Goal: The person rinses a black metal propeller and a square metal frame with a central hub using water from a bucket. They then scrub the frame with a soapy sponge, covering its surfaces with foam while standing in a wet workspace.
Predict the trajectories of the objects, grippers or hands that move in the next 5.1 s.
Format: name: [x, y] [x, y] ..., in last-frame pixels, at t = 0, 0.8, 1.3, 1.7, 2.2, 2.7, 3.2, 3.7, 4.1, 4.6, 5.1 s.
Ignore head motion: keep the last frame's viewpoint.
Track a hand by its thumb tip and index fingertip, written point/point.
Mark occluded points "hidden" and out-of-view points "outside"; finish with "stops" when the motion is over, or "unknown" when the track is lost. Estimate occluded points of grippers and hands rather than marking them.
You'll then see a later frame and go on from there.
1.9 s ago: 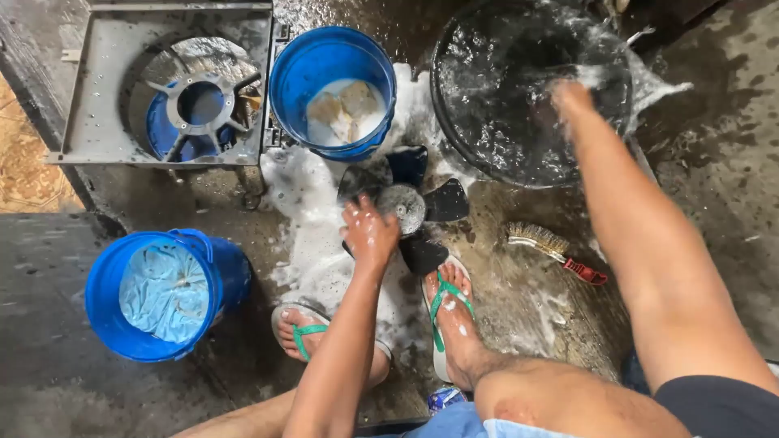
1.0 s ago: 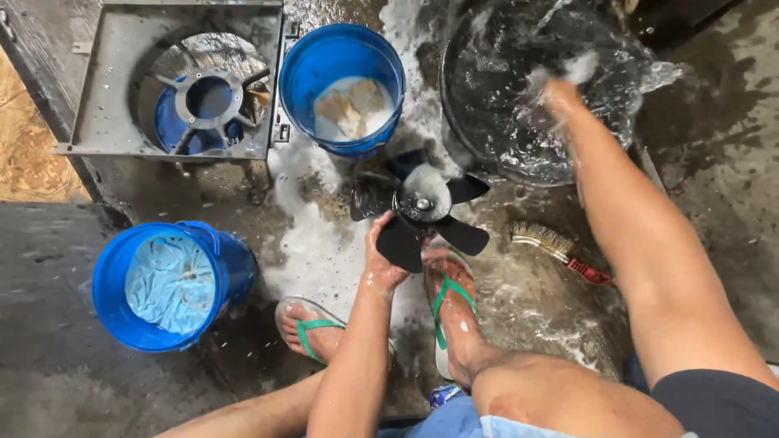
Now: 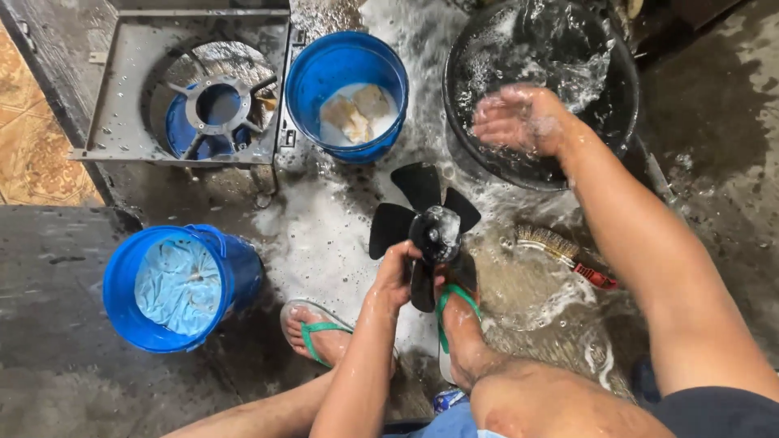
black propeller: [432, 232] [425, 220] [439, 230] [408, 221] [423, 219] [410, 205] [415, 212] [433, 222] [436, 234] [436, 241] [422, 252]
left hand: [420, 255]/[438, 250] [416, 209]/[432, 210] [427, 198]/[434, 202] [422, 227]/[410, 209] [448, 237]/[416, 183] [434, 236]/[411, 172] [440, 248]/[416, 183] [465, 228]/[427, 181] [457, 227]/[404, 176] [441, 208]/[409, 203] [414, 219]/[385, 231]
right hand: [500, 91]/[481, 105] [551, 72]/[540, 61] [466, 129]/[449, 139] [531, 98]/[533, 101] [492, 114]/[487, 123] [508, 133]/[481, 159] [528, 101]/[534, 109] [470, 164]/[460, 175] [527, 110]/[525, 118] [464, 169]/[459, 176] [495, 107]/[477, 131]

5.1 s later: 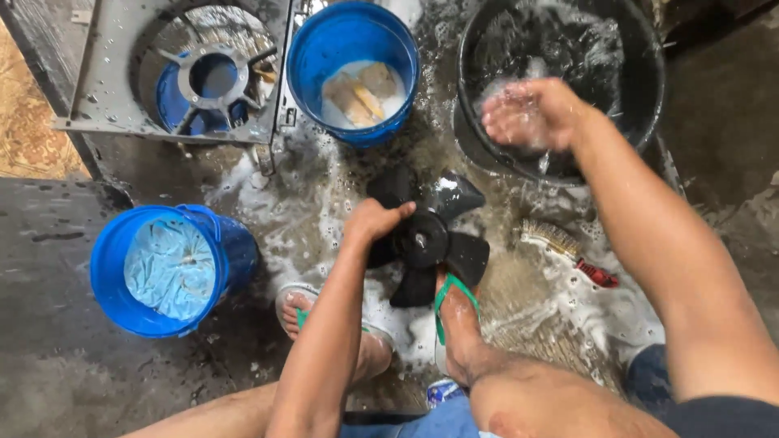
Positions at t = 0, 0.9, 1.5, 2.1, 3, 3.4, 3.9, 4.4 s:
black propeller: [422, 237] [435, 196] [399, 195] [463, 207] [461, 205] [411, 219] [422, 226] [438, 219]
left hand: [415, 203]/[385, 214] [443, 191]/[437, 190] [400, 167]/[385, 155] [435, 152]/[449, 159] [478, 161]/[399, 153] [428, 172]/[356, 179] [429, 186]/[367, 168] [418, 224]/[390, 203]
right hand: [507, 88]/[486, 112] [521, 79]/[503, 99] [524, 78]/[526, 80] [521, 116]/[500, 125] [519, 93]/[507, 96] [529, 85]/[508, 107] [527, 94]/[518, 102] [497, 140]/[470, 156]

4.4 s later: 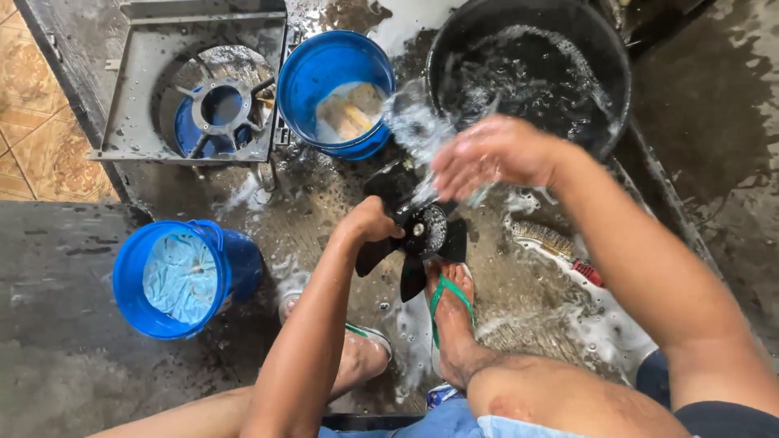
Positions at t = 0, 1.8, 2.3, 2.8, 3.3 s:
black propeller: [419, 229] [24, 78] [40, 160] [47, 174] [47, 174]
square metal frame with central hub: [204, 95] [204, 95] [204, 95] [206, 98] [137, 106]
left hand: [406, 235]/[382, 217] [39, 110]/[28, 82] [49, 162]/[24, 152] [132, 127]/[110, 144] [22, 116]/[16, 113]

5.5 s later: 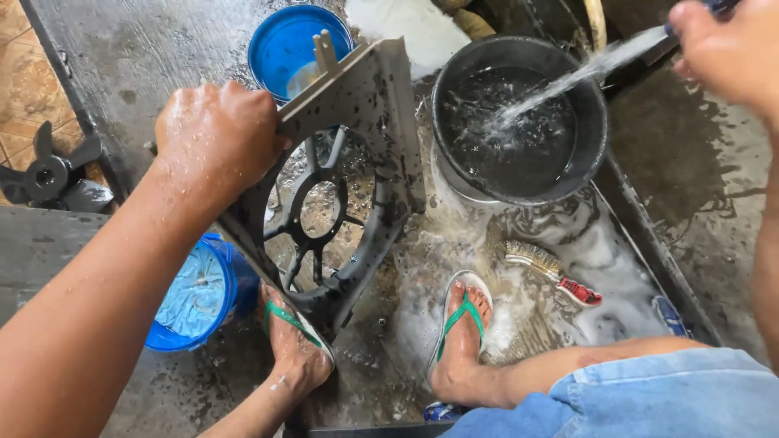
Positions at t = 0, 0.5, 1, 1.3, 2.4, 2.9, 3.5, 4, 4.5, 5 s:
square metal frame with central hub: [321, 198] [327, 247] [356, 235] [364, 232] [318, 252] [330, 226] [311, 218] [284, 234] [323, 203] [358, 193]
left hand: [284, 141]/[245, 137] [274, 188]/[255, 190] [358, 169]/[316, 161] [409, 130]/[370, 134] [331, 143]/[293, 147] [314, 128]/[270, 155] [230, 200]/[206, 230] [157, 265]/[142, 269] [259, 295]/[252, 310] [275, 295]/[287, 294]
right hand: [674, 14]/[693, 51] [507, 137]/[513, 139] [468, 104]/[461, 117] [485, 103]/[475, 108] [500, 120]/[501, 122] [453, 116]/[429, 130] [476, 113]/[456, 130] [505, 118]/[502, 118] [442, 135]/[427, 143] [502, 129]/[493, 141]

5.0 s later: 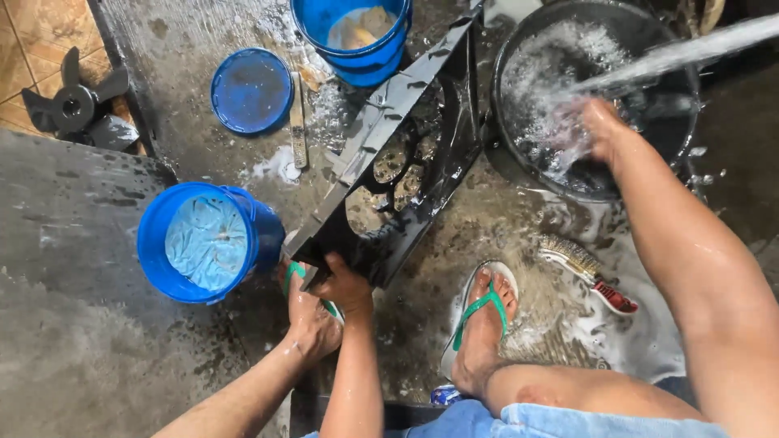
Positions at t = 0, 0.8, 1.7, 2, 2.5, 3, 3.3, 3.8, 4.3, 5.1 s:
square metal frame with central hub: [392, 164] [399, 166] [403, 154] [397, 177] [388, 216] [367, 212] [392, 193] [350, 200] [337, 201] [361, 227]
left hand: [296, 261]/[307, 260] [343, 260]/[347, 259] [371, 202]/[355, 202] [336, 148]/[309, 206] [377, 130]/[359, 138] [350, 174]/[329, 173] [393, 202]/[443, 148] [367, 267]/[418, 216] [347, 251]/[392, 210] [282, 286]/[320, 293]
right hand: [562, 111]/[547, 123] [542, 86]/[537, 92] [511, 113]/[502, 119] [571, 118]/[576, 123] [469, 54]/[433, 55] [576, 103]/[563, 106] [557, 83]/[504, 110] [585, 119]/[583, 124] [447, 176]/[423, 191] [513, 160]/[493, 176]

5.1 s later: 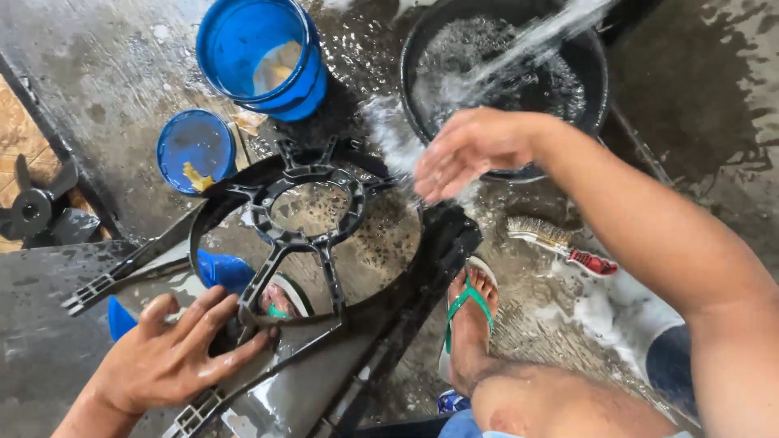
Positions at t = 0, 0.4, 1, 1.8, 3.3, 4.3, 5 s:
square metal frame with central hub: [298, 262] [276, 273] [332, 263] [318, 252] [331, 226] [308, 242] [259, 228]
left hand: [230, 342]/[268, 339] [221, 364]/[258, 357] [280, 336]/[305, 331] [228, 141]/[228, 178] [267, 160]/[253, 169] [267, 165]/[230, 186] [121, 213]/[117, 253]
right hand: [432, 157]/[422, 176] [474, 90]/[470, 97] [344, 101]/[329, 135] [431, 67]/[421, 86] [240, 195]/[234, 198] [384, 80]/[362, 95] [412, 112]/[398, 135]

